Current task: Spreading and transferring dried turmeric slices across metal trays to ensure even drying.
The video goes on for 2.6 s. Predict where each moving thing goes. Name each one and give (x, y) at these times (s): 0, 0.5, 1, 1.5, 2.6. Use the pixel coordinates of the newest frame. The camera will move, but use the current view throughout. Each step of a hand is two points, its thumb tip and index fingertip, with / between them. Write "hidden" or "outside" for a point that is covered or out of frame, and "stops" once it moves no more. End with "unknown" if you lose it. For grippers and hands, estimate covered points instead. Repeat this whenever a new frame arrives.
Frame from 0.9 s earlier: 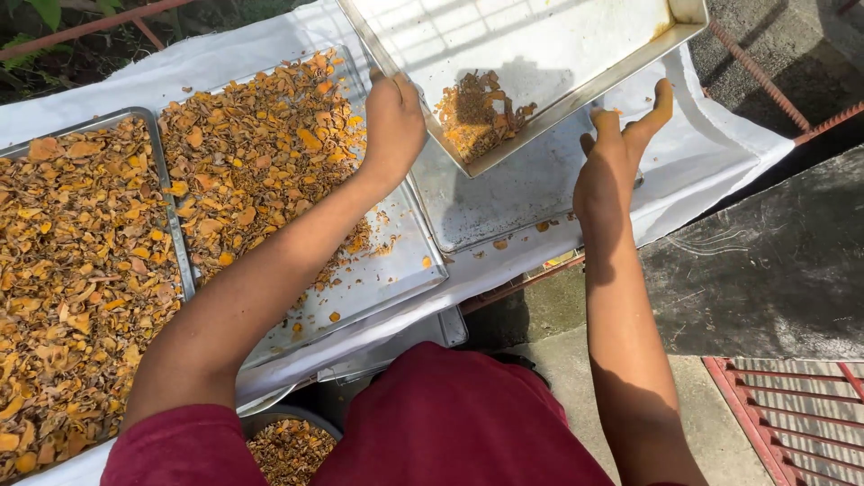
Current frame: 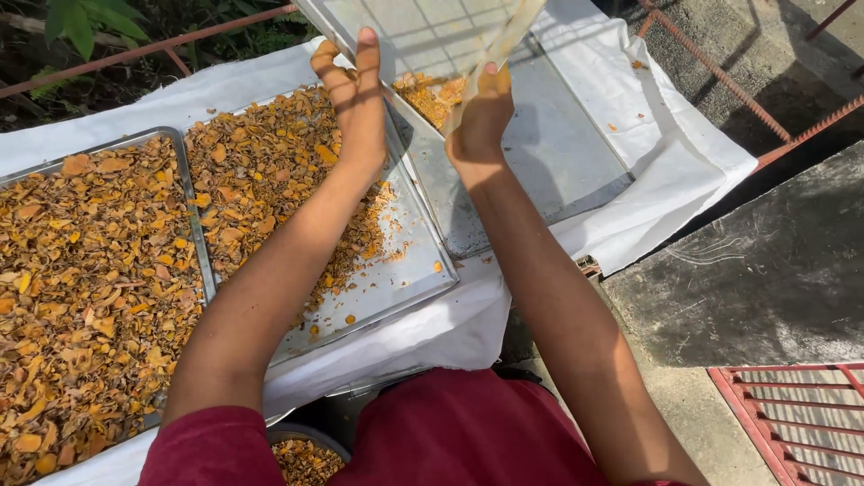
deep rectangular metal pan: (425, 34) (382, 26) (393, 13) (509, 42) (478, 23)
handful of dried turmeric bits: (432, 97) (400, 76) hidden hidden (495, 102)
left hand: (369, 44)/(343, 43) (377, 35)/(359, 14) (414, 71)/(355, 42) (463, 109)/(446, 48) (501, 53)/(461, 9)
right hand: (492, 66)/(500, 57) (436, 77)/(421, 56) (419, 88)/(407, 75) (437, 85)/(426, 67) (502, 86)/(501, 76)

